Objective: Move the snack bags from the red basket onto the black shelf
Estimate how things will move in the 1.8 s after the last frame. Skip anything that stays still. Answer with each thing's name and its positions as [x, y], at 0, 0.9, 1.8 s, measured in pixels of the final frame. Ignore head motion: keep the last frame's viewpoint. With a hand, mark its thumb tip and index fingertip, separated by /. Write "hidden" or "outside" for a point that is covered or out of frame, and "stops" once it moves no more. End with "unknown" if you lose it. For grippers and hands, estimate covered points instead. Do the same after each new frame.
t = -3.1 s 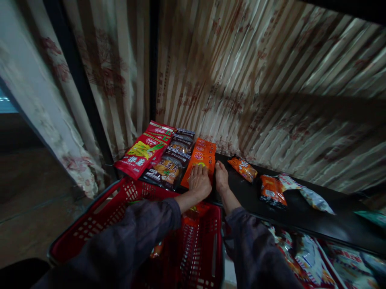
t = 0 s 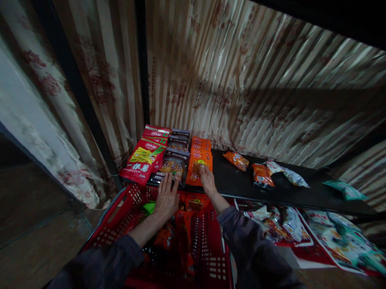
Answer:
left hand: [175, 193]/[178, 180] [198, 182]/[194, 172] [199, 171]/[198, 161]
right hand: [202, 165]/[198, 165] [217, 167]/[209, 167] [214, 163]/[212, 161]

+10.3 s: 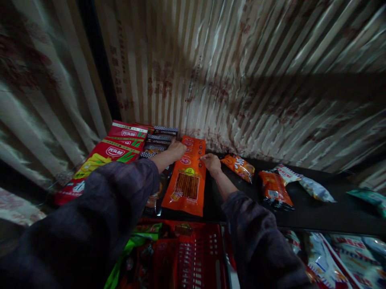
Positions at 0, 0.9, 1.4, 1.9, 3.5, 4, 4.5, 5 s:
orange snack stick bag: [165, 261] [165, 261] [165, 261] [165, 261] [173, 271] [178, 268] [174, 255] outside
left hand: [180, 153]/[182, 156] [184, 152]/[186, 156] [183, 158]/[184, 162] [187, 167]/[189, 169] [164, 267]/[168, 252] [175, 266]/[174, 259] [163, 271]/[168, 265] outside
right hand: [201, 158]/[202, 159] [204, 157]/[206, 157] [204, 164]/[204, 162] [203, 165]/[204, 163] [174, 264]/[176, 235] unknown

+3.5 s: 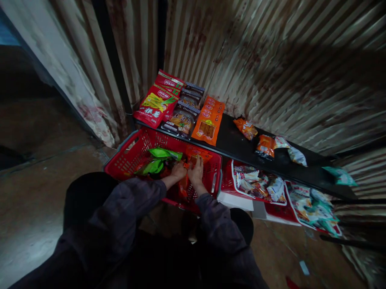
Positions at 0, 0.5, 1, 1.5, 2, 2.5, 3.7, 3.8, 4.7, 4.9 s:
orange snack stick bag: [186, 177] [186, 180] [189, 167] [197, 170] [199, 165] [202, 160] [201, 144] [203, 143] [210, 141] [210, 142]
left hand: [184, 169]/[186, 165] [187, 175]/[186, 173] [188, 162]/[190, 163] [195, 155]/[190, 156] [197, 144]/[194, 147] [200, 152]/[198, 153] [198, 143]/[195, 143] [198, 145]/[195, 145] [203, 159]/[201, 156] [203, 153]/[203, 150]

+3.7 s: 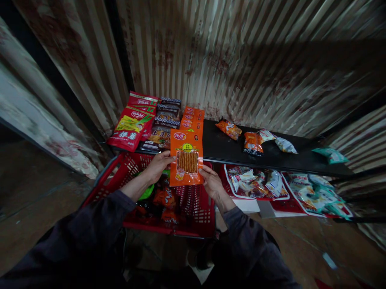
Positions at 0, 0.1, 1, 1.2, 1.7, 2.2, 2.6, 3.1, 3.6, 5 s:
orange snack stick bag: [186, 157] [189, 156] [195, 152] [196, 153] [181, 156] [180, 156] [180, 152] [190, 160] [184, 159] [186, 161]
left hand: [179, 159]/[178, 159] [181, 161]/[178, 161] [190, 174]/[188, 170] [187, 169]/[188, 164] [175, 156]/[177, 152] [174, 156]/[175, 153] [175, 155]/[174, 152] [187, 156]/[186, 142] [179, 152]/[184, 153] [176, 148]/[183, 152]
right hand: [198, 170]/[198, 166] [199, 169]/[201, 165] [206, 164]/[207, 160] [205, 164]/[207, 160] [193, 173]/[195, 171] [195, 173]/[194, 170] [196, 170]/[191, 165] [197, 175]/[190, 168] [181, 192]/[180, 176] [209, 164]/[204, 163]

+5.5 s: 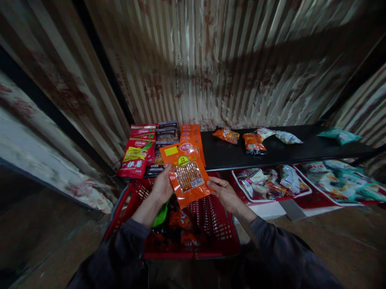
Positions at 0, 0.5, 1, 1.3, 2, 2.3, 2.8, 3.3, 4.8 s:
orange snack stick bag: [186, 173] [190, 169] [193, 167] [195, 171] [203, 175] [208, 174] [205, 168] [201, 184] [191, 154]
left hand: [174, 164]/[181, 162] [180, 169]/[185, 165] [185, 173]/[186, 168] [190, 174]/[192, 169] [197, 176]/[202, 169] [199, 178]/[204, 171] [198, 181]/[195, 176] [196, 195]/[192, 190] [181, 161]/[183, 159]
right hand: [206, 182]/[203, 179] [208, 179]/[206, 176] [212, 176]/[209, 169] [213, 180]/[209, 167] [209, 191]/[203, 169] [207, 185]/[203, 172] [216, 174]/[213, 175] [208, 187]/[209, 193] [200, 161]/[197, 160]

